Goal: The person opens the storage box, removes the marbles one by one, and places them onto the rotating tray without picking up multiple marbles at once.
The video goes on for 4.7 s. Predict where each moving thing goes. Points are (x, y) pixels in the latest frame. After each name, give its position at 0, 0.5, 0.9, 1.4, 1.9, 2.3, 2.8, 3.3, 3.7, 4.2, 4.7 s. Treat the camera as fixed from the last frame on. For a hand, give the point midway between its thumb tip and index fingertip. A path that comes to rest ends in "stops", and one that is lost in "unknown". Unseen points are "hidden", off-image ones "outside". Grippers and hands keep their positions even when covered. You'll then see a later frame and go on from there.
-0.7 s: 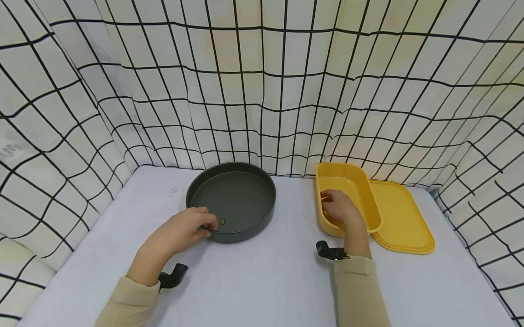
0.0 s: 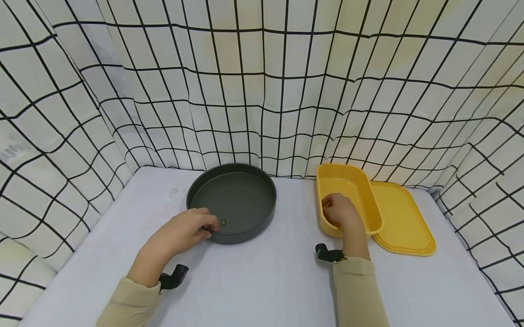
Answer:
green glass marble: hidden hidden (316, 184) (305, 179) (293, 183) (283, 185) (271, 191) (259, 198) (253, 204) hidden hidden
right hand: (313, 207) (312, 197) (305, 185) (295, 180) (282, 183) (274, 186) (262, 192) (249, 199) (245, 205) (245, 209) (254, 203)

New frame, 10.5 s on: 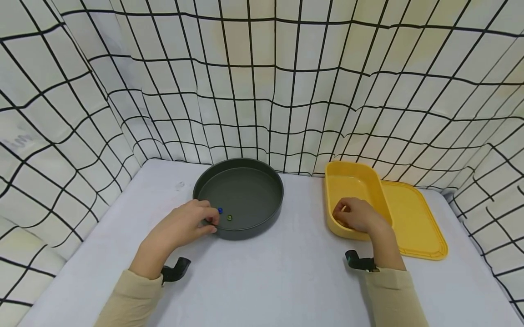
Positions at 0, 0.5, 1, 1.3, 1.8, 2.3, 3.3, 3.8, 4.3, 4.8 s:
clear glass marble: hidden hidden (338, 192) (335, 189) (325, 186) (305, 187) (255, 199) (246, 210) (242, 217) hidden
right hand: (324, 214) (325, 204) (328, 194) (323, 190) (316, 186) (295, 183) (246, 199) (238, 208) (235, 215) (237, 211)

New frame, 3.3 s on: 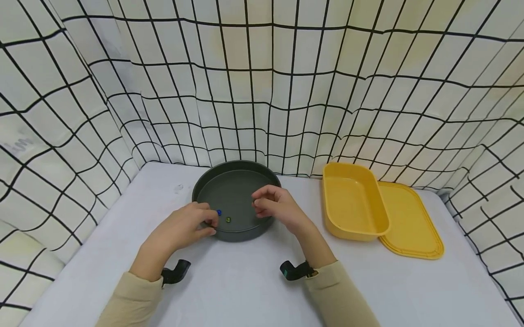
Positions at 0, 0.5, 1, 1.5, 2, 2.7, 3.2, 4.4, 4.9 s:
clear glass marble: (254, 199) (246, 210) (242, 217) hidden hidden hidden (234, 202) stops
right hand: (245, 200) (237, 210) (234, 217) (236, 212) (280, 189) (324, 197) (320, 211) (321, 209) (305, 185)

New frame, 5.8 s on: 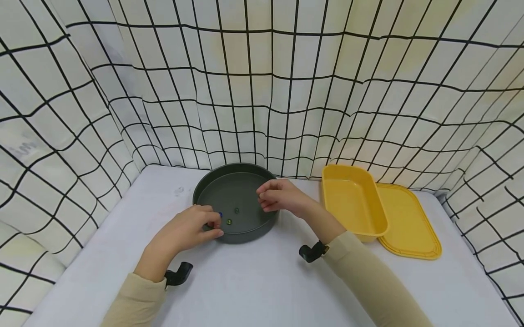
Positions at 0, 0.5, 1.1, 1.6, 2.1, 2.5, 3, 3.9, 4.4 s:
small glass marble: (259, 193) (242, 200) (240, 212) hidden hidden hidden hidden hidden hidden
right hand: (250, 194) (233, 200) (231, 211) (233, 203) (264, 191) (297, 193) (323, 200) (324, 217) (321, 220)

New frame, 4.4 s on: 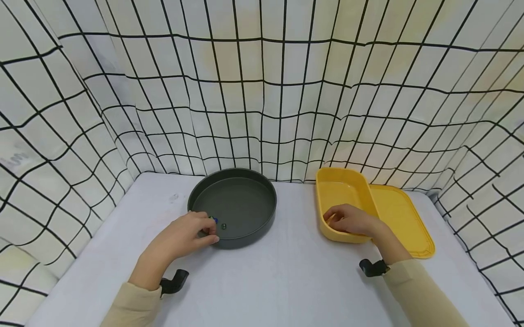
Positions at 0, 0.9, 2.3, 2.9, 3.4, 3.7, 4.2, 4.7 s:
small glass marble: hidden hidden (313, 198) (282, 198) (263, 200) (255, 202) (240, 208) (237, 214)
right hand: (316, 222) (316, 223) (302, 197) (273, 196) (254, 200) (246, 201) (232, 206) (228, 214)

